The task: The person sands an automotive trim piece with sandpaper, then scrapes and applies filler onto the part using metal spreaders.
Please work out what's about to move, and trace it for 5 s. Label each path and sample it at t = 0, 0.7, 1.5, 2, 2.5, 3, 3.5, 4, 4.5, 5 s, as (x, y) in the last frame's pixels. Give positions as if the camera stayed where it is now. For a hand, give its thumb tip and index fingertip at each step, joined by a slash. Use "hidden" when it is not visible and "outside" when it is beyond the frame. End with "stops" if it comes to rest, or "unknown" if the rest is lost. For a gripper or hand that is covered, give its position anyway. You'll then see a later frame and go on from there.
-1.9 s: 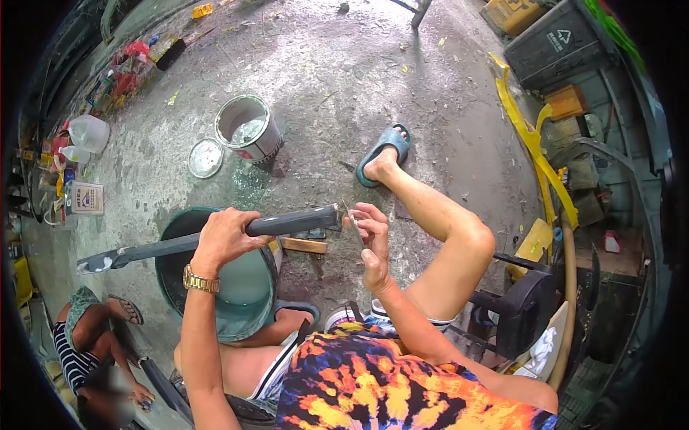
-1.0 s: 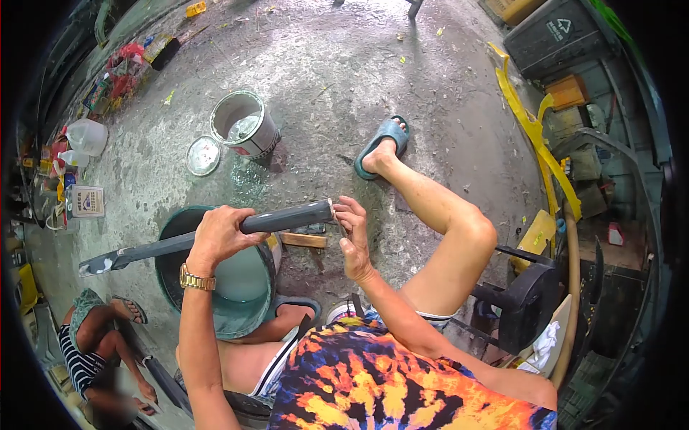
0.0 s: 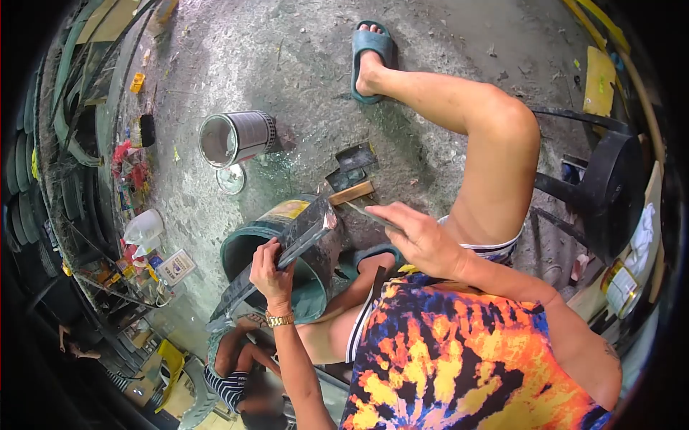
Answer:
long dark gray automotive trim piece: (276, 256) (280, 257) (279, 257) (278, 258) (277, 258) (275, 256) (269, 263) (269, 264) (268, 262) (263, 266)
flat metal filler spreader: (372, 217) (363, 234) (368, 216) (360, 228) (358, 237) (374, 246) (335, 188) (334, 191) (350, 164) (382, 147)
left hand: (292, 253)/(277, 241) (295, 252)/(281, 235) (294, 255)/(280, 235) (296, 253)/(281, 235) (296, 253)/(280, 235) (293, 255)/(280, 236) (293, 251)/(278, 237) (293, 251)/(278, 237) (293, 251)/(277, 241) (294, 267)/(279, 259)
right hand: (391, 234)/(372, 210) (381, 262)/(364, 231) (379, 229)/(363, 205) (368, 241)/(351, 218) (367, 255)/(348, 229) (393, 246)/(381, 227) (341, 176)/(332, 167) (338, 180)/(330, 171) (356, 151)/(350, 139) (396, 136)/(386, 110)

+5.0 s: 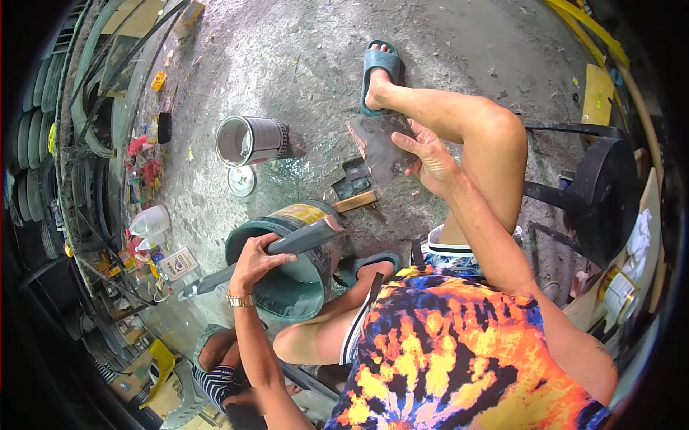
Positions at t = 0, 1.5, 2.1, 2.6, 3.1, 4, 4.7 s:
long dark gray automotive trim piece: (267, 254) (249, 273) (284, 252) (260, 245) stops
flat metal filler spreader: (382, 147) (370, 165) (388, 156) (373, 201) (258, 281) (257, 321) (242, 324)
left hand: (296, 257)/(283, 250) (287, 263)/(246, 263) (280, 269)/(276, 270) (318, 279)/(300, 264) (263, 281)/(265, 249) (262, 313)/(264, 298) (257, 317)/(245, 303)
right hand: (394, 135)/(388, 116) (375, 155)/(368, 136) (394, 153)/(387, 132) (395, 207)/(381, 177) (491, 170)/(477, 166) (504, 67)/(501, 51) (406, 85)/(405, 75)

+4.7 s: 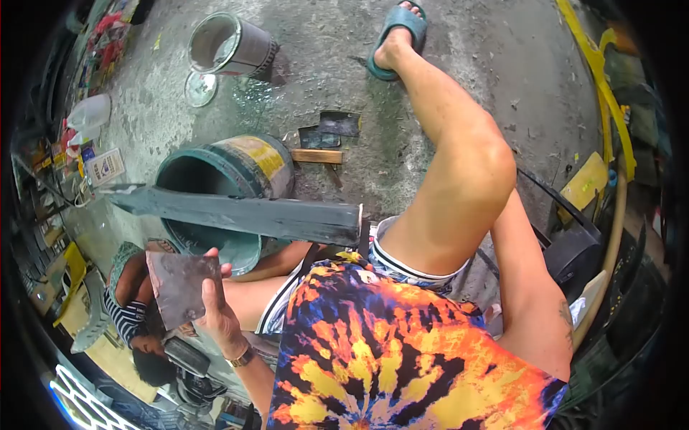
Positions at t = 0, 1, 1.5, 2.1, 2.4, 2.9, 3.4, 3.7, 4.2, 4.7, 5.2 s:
flat metal filler spreader: (184, 287) (259, 243) (255, 234) (272, 253) (293, 266) (248, 278) (237, 267) (234, 273) (242, 271) (269, 291) (246, 273)
flat metal filler spreader: hidden (516, 123) (302, 209) (282, 231) (268, 254) (261, 205) (250, 265) (259, 233) (256, 235) (237, 279) (236, 286)
left hand: (206, 280)/(188, 257) (271, 248)/(271, 224) (275, 239)/(270, 222) (294, 255)/(284, 235) (299, 271)/(301, 248) (262, 289)/(256, 258) (229, 270)/(241, 238) (209, 301)/(223, 246) (257, 267)/(240, 246) (271, 288)/(270, 261) (251, 285)/(247, 262)
right hand: (419, 73)/(423, 64) (545, 137)/(546, 98) (300, 204)/(310, 177) (275, 226)/(278, 205) (264, 249)/(256, 233) (261, 199)/(260, 177) (246, 255)/(244, 233) (259, 227)/(264, 209) (250, 229)/(252, 211) (231, 272)/(223, 256) (232, 279)/(212, 251)

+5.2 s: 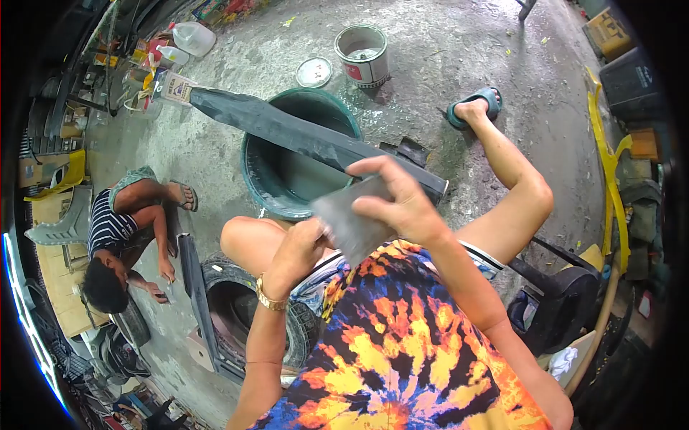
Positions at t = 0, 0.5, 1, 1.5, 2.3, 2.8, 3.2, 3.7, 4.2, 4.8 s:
flat metal filler spreader: (327, 234) (317, 204) (311, 206) (325, 216) (324, 210) (352, 194) (318, 189) (307, 195) (177, 129) (222, 128)
flat metal filler spreader: (354, 218) (342, 248) (367, 192) (371, 188) (443, 156) (415, 184) (341, 188) (361, 169) (374, 104) (320, 157)
left hand: (325, 247)/(334, 224) (301, 213)/(307, 185) (296, 210)/(306, 186) (340, 221)/(337, 202) (334, 223)/(317, 202) (346, 202)/(342, 180) (306, 186)/(318, 172) (297, 199)/(294, 177) (165, 139)/(172, 124) (211, 136)/(219, 134)
right hand: (358, 207)/(354, 172) (340, 241)/(334, 223) (378, 185)/(379, 169) (385, 181)/(385, 168) (464, 164)/(471, 148) (416, 202)/(414, 174) (360, 219)/(339, 198) (383, 193)/(359, 177) (378, 125)/(370, 96) (328, 161)/(320, 166)

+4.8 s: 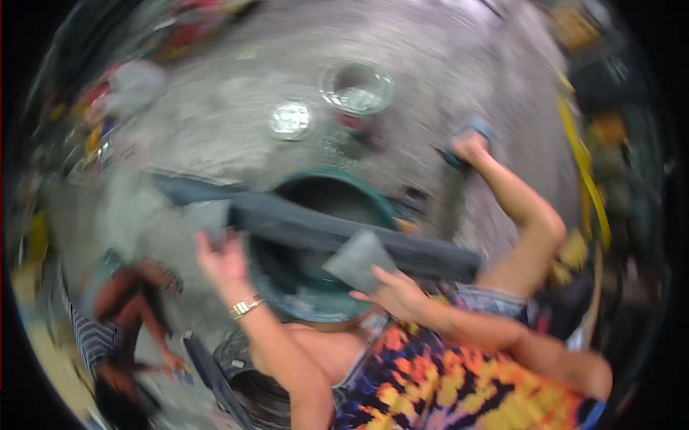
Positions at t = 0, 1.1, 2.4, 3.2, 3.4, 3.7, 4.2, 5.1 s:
flat metal filler spreader: (209, 220) (220, 306) (138, 273) (142, 270) (144, 268) (142, 273) stops
flat metal filler spreader: (361, 261) (433, 293) (291, 278) hidden hidden hidden hidden hidden
left hand: (199, 236)/(205, 226) (215, 317)/(218, 295) (133, 293)/(137, 269) (133, 290)/(139, 266) (133, 290)/(140, 265) (131, 295)/(138, 272) (132, 299)/(136, 276) (134, 295)/(138, 271)
right hand: (375, 270)/(359, 268) (443, 291)/(423, 282) (290, 280)/(299, 273) (293, 276)/(300, 269) (306, 271)/(310, 263) (315, 280)/(318, 270) (300, 280)/(305, 272) (313, 280)/(316, 274)

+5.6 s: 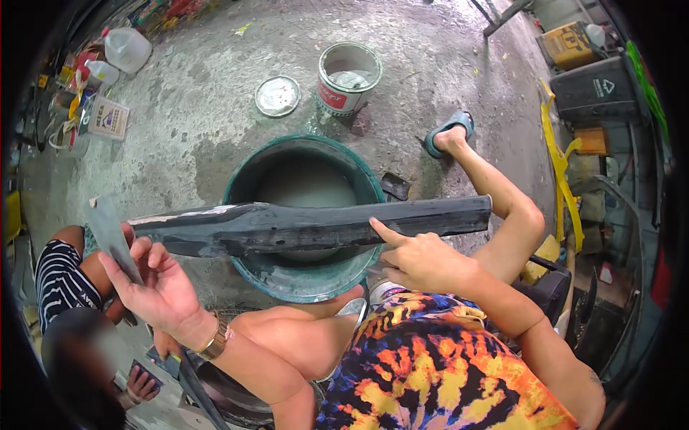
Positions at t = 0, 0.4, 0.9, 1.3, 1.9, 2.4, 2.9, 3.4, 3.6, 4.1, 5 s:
flat metal filler spreader: (113, 236) (150, 217) (259, 179) (302, 160) (256, 170) (261, 169) (263, 169) (266, 168) (263, 167) (263, 168) (411, 257)
flat metal filler spreader: hidden (406, 276) (423, 263) (427, 295) (343, 289) (377, 282) (409, 274) (425, 285) (429, 284) (482, 287) (493, 277)
left hand: (103, 259)/(115, 225) (138, 236)/(152, 209) (242, 192)/(271, 182) (300, 169)/(310, 163) (259, 187)/(271, 171) (262, 184)/(271, 167) (263, 183)/(274, 167) (263, 181)/(270, 167) (261, 183)/(271, 169) (265, 181)/(271, 169) (411, 264)/(393, 245)
right hand: (394, 272)/(397, 266) (418, 278)/(413, 266) (437, 259)/(433, 253) (428, 268)/(416, 262) (320, 240)/(313, 201) (391, 231)/(376, 200) (388, 232)/(379, 194) (400, 242)/(398, 195) (407, 243)/(405, 197) (465, 247)/(458, 252) (489, 291)/(488, 269)

